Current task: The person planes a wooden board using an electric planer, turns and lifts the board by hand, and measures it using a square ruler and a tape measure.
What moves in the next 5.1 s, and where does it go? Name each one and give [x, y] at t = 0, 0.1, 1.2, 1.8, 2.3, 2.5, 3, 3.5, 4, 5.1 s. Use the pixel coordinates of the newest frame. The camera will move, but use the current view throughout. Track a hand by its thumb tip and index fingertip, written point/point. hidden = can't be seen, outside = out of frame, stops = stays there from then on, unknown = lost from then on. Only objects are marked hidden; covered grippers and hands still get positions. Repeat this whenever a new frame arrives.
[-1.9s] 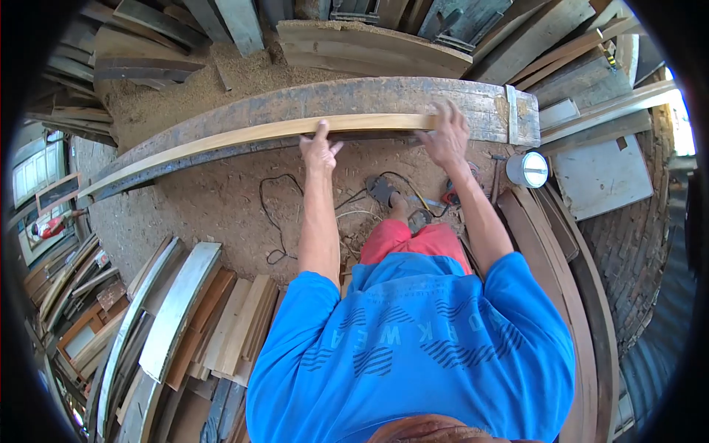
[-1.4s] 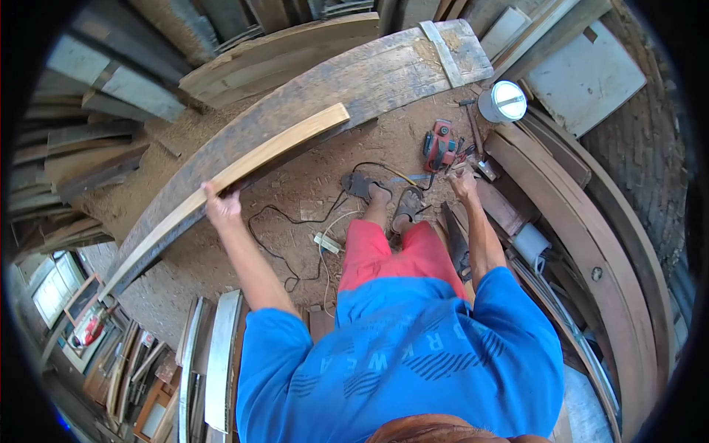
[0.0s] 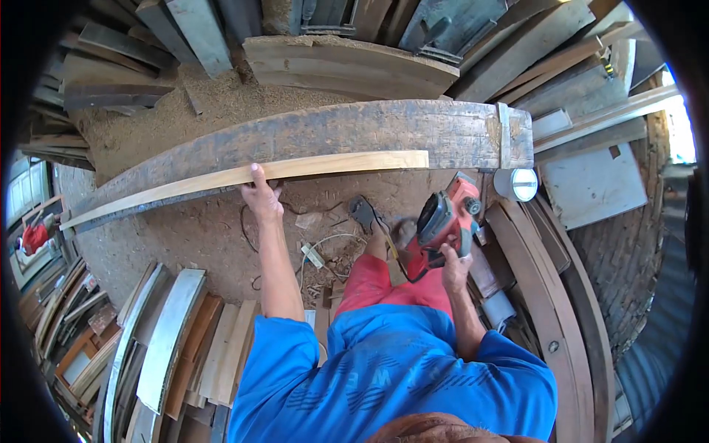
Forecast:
long pale wooden board: [249, 173] [244, 175] [214, 192] hidden hidden hidden [198, 222] [222, 182] [189, 204] [91, 230]
red electric planer: [446, 219] [457, 217] [462, 135] [462, 135] [462, 135] [462, 135] [451, 132] [471, 133] [335, 166] [164, 207]
left hand: [255, 165]/[249, 166] [255, 165]/[248, 167] [366, 168]/[354, 158] unknown
right hand: [447, 244]/[451, 237] [460, 245]/[463, 237] [452, 121]/[438, 79] unknown

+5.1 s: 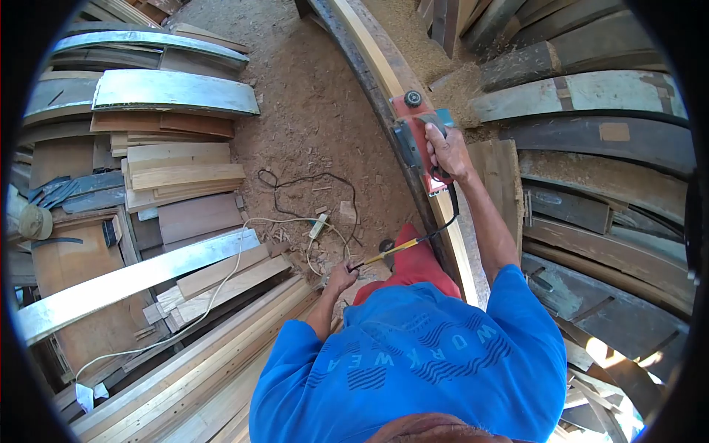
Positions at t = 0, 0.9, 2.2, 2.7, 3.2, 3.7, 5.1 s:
long pale wooden board: [390, 83] [390, 83] [390, 83] [390, 83] [390, 83] [342, 14] [418, 87]
red electric planer: [421, 138] [386, 62] [347, 6] outside outside outside [467, 303]
left hand: [356, 272]/[350, 270] [330, 199]/[324, 198] [314, 130]/[310, 131] [313, 116]/[308, 115] [329, 30]/[324, 34] [332, 21]/[325, 27] [409, 102]/[403, 109]
right hand: [428, 127]/[430, 142] [383, 45]/[387, 60] outside/[345, 1] outside outside outside [491, 312]/[478, 312]

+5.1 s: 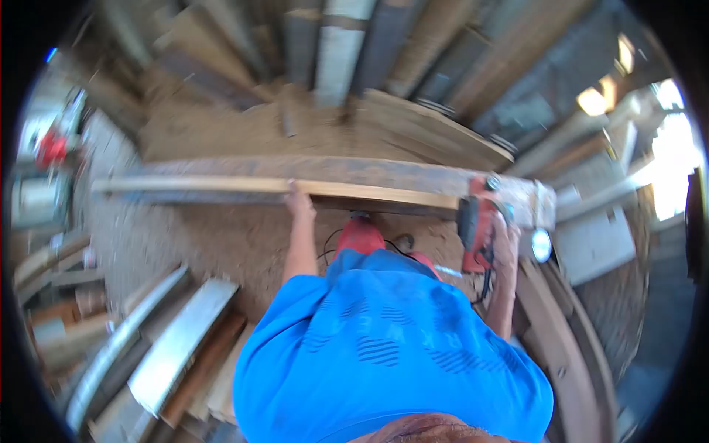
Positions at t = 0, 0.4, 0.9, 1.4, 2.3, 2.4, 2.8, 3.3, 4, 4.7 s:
long pale wooden board: [282, 186] [360, 180] [463, 188] [500, 181] [508, 178] [508, 178] [513, 182] [494, 187] [381, 221] [621, 303]
red electric planer: [483, 221] [531, 249] [535, 209] [530, 199] [546, 197] [548, 198] [537, 198] stops
left hand: [293, 180]/[296, 186] [298, 178]/[301, 183] [358, 180]/[356, 192] [392, 189]/[379, 202] [403, 217]/[393, 209] [403, 217]/[393, 209] [406, 214]/[397, 207] [401, 199]/[386, 200] [404, 200]/[396, 193] [460, 312]/[471, 214]
right hand: [498, 214]/[492, 225] [541, 237]/[541, 238] [544, 218]/[545, 216] [545, 208]/[541, 202] [540, 190]/[543, 179] [538, 190]/[539, 180] [516, 207]/[513, 197] [496, 220]/[494, 199] [495, 223]/[494, 213] [631, 295]/[649, 271]

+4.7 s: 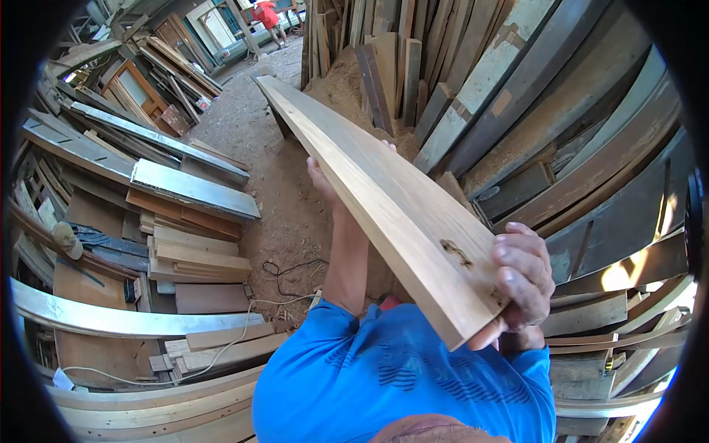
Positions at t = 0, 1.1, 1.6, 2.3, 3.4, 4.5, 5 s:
long pale wooden board: [393, 210] [383, 178] [369, 144] [366, 149] [367, 213] [370, 201] [368, 187]
left hand: [311, 161]/[360, 134] [294, 128]/[326, 113] [316, 121]/[308, 105] [310, 128]/[308, 111] [303, 142]/[324, 138] [364, 213]/[384, 209] [394, 211]/[386, 214]
right hand: [472, 356]/[499, 273] [428, 301]/[465, 197] [413, 221]/[449, 157] [394, 236]/[442, 163] [406, 344]/[441, 190] [439, 296]/[447, 286] [450, 294]/[452, 285]

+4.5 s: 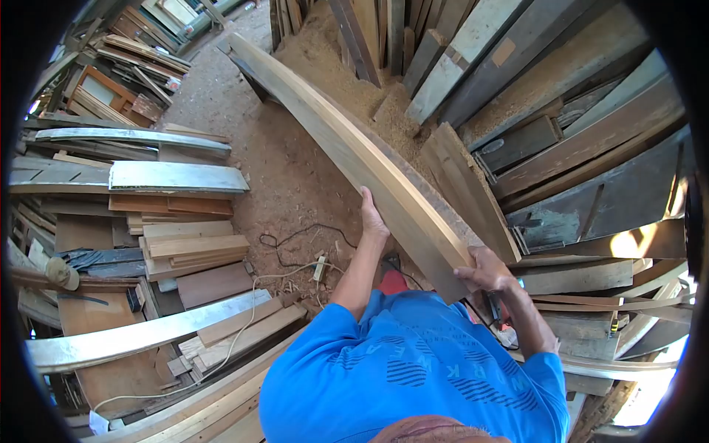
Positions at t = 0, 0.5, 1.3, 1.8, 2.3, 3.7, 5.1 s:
long pale wooden board: [371, 172] [362, 142] [337, 121] [368, 140] [408, 175] [373, 150] [432, 220]
left hand: [365, 184]/[386, 176] [394, 174]/[385, 176] [374, 168]/[369, 146] [435, 256]/[448, 238] [456, 304]/[476, 286] [390, 201]/[398, 176] [460, 266]/[471, 257]
right hand: [458, 275]/[464, 260] [462, 260]/[464, 250] [446, 249]/[462, 237] [451, 263]/[469, 251] [435, 339]/[439, 339] [424, 315]/[419, 318] [401, 363]/[395, 364]

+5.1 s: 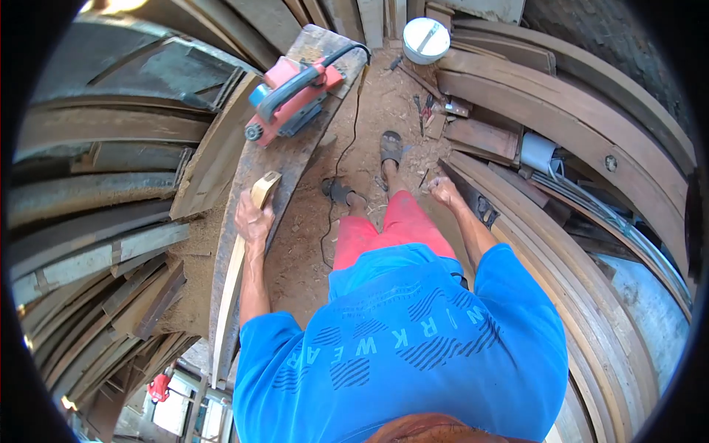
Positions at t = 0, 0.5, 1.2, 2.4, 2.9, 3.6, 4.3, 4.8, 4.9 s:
long pale wooden board: [235, 266] [238, 257] [233, 252] [239, 248] [214, 333] [214, 333] [214, 333] [257, 360] [276, 359]
metal square ruler: hidden hidden [397, 154] [387, 195] [284, 245] [198, 234] [229, 216] [251, 316] [263, 338]
left hand: [268, 198]/[251, 192] [271, 196]/[255, 191] [256, 232]/[240, 233] [255, 232]/[230, 224] [329, 283]/[323, 264] [213, 261]/[215, 240] [283, 246]/[292, 240] [271, 352]/[261, 329] [290, 366]/[279, 344]
right hand: [430, 186]/[434, 192] [424, 192]/[423, 194] [405, 170]/[407, 171] [399, 145]/[397, 149] [226, 238]/[225, 231] [210, 241]/[204, 226] [261, 221]/[232, 209] [289, 339]/[264, 313] [284, 354]/[272, 337]

